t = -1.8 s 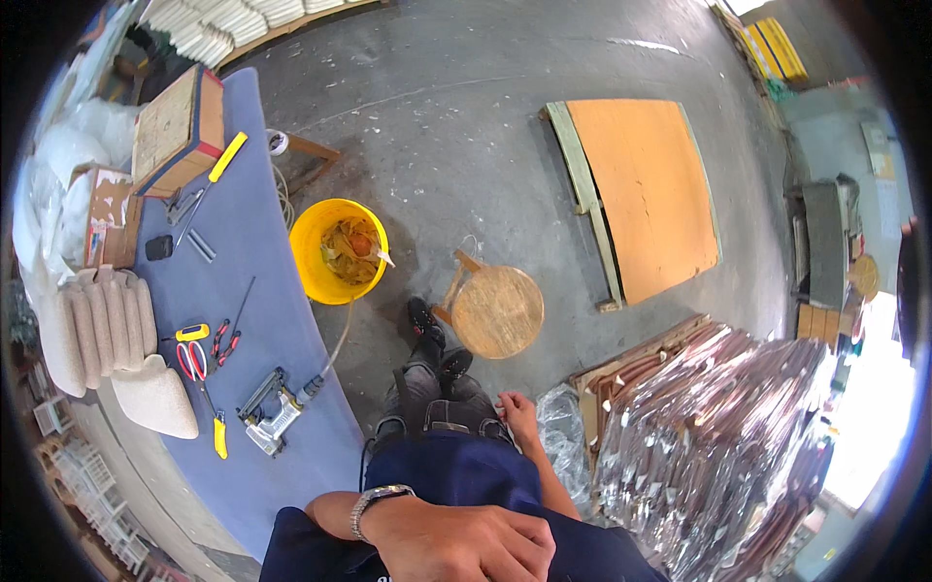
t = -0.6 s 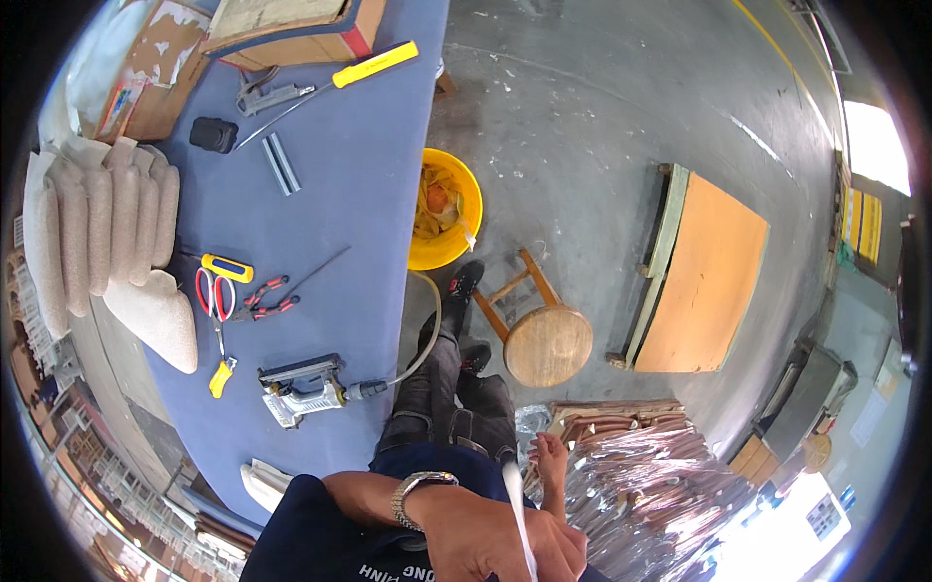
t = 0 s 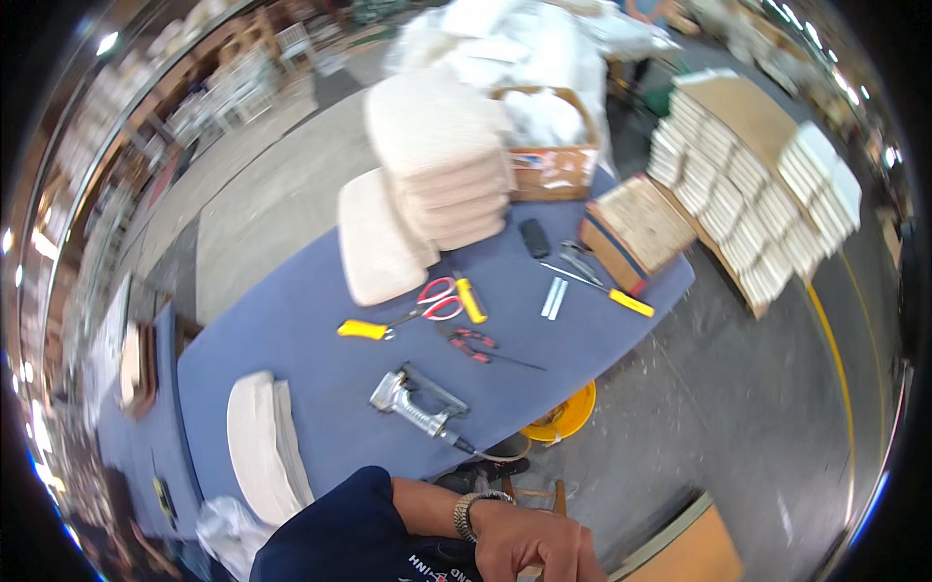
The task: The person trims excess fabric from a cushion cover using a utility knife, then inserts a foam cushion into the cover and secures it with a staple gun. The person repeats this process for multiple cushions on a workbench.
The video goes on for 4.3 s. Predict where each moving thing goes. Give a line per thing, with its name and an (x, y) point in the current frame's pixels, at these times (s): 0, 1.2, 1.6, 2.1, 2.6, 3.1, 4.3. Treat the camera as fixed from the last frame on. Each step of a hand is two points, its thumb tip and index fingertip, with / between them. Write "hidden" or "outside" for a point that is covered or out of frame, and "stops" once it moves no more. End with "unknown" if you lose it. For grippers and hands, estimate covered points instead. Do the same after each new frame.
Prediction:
beige fabric-covered cushion: (266, 444) (266, 444) (266, 444) (274, 457) (280, 453) (260, 456) (185, 447)
right hand: (544, 532)/(541, 533) (385, 523)/(388, 518) (334, 496)/(341, 495) (301, 426)/(312, 433) (312, 428)/(327, 436) (284, 427)/(301, 428) (162, 429)/(155, 423)

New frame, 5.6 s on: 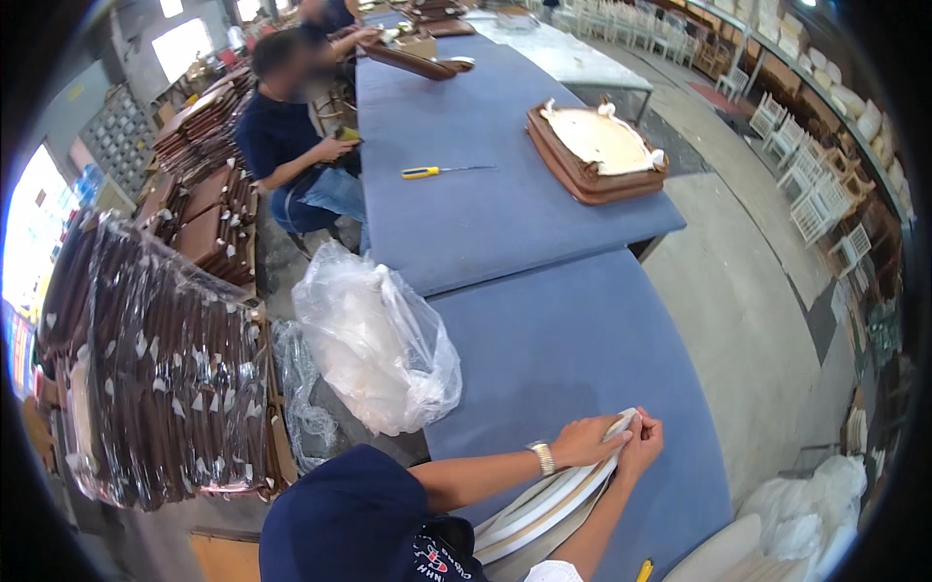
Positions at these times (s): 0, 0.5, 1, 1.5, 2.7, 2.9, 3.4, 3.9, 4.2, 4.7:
beige fabric-covered cushion: (550, 503) (620, 424) (617, 442) (620, 447) (594, 490) (585, 490) (641, 460) (640, 447) (632, 447) (627, 456)
left hand: (624, 428)/(622, 421) (632, 399)/(641, 422) (647, 414)/(621, 431) (620, 402)/(625, 397) (641, 411)/(636, 390) (635, 404)/(628, 384) (631, 431)/(642, 422) (647, 403)/(655, 416) (663, 416)/(649, 436) (658, 418)/(660, 419)
right hand: (637, 419)/(638, 420) (626, 425)/(634, 422) (638, 422)/(641, 423) (633, 435)/(634, 434) (633, 386)/(636, 396) (638, 384)/(637, 395) (648, 435)/(646, 437) (656, 443)/(651, 447) (655, 437)/(652, 441) (645, 445)/(641, 449)

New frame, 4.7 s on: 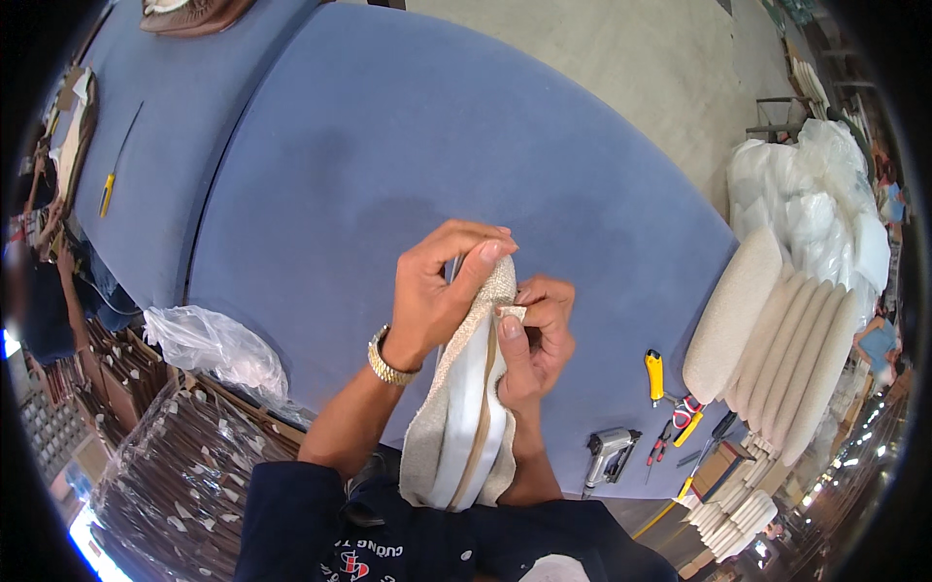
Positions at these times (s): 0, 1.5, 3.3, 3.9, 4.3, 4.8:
beige fabric-covered cushion: (463, 386) (480, 401) (481, 364) (476, 346) (481, 360) (481, 348)
silver pneumatic staple gun: (610, 454) (639, 417) (591, 334) (588, 342) (596, 347) (597, 322)
left hand: (500, 251)/(510, 242) (514, 297)/(535, 239) (546, 220)/(542, 269) (551, 224)/(534, 261) (552, 234)/(537, 273) (552, 226)/(543, 268)
right hand: (501, 318)/(504, 322) (624, 427)/(642, 410) (593, 370)/(572, 274) (585, 379)/(580, 286) (599, 374)/(585, 286) (602, 356)/(569, 270)

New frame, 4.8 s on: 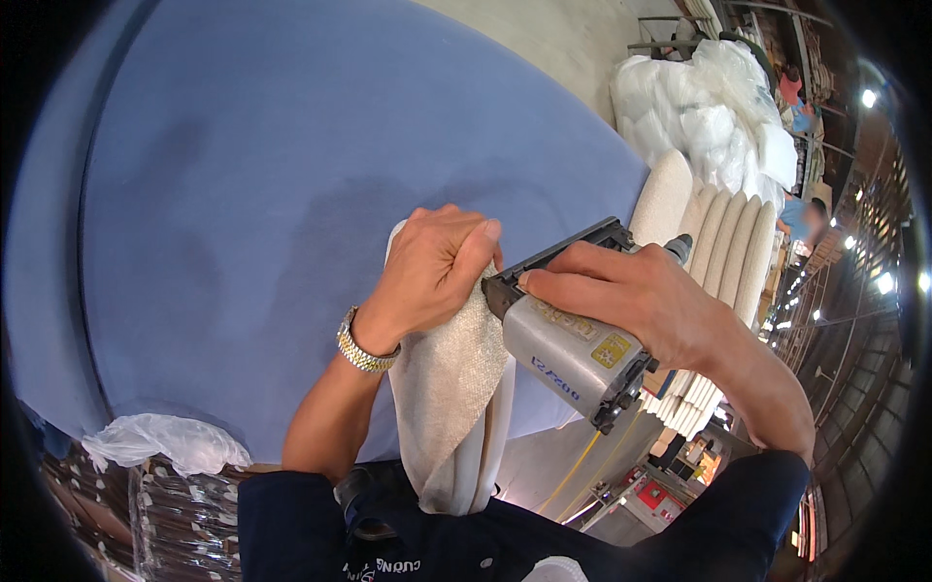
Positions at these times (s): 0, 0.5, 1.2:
left hand: (497, 227)/(486, 268) (513, 223)/(492, 266) (515, 193)/(493, 262)

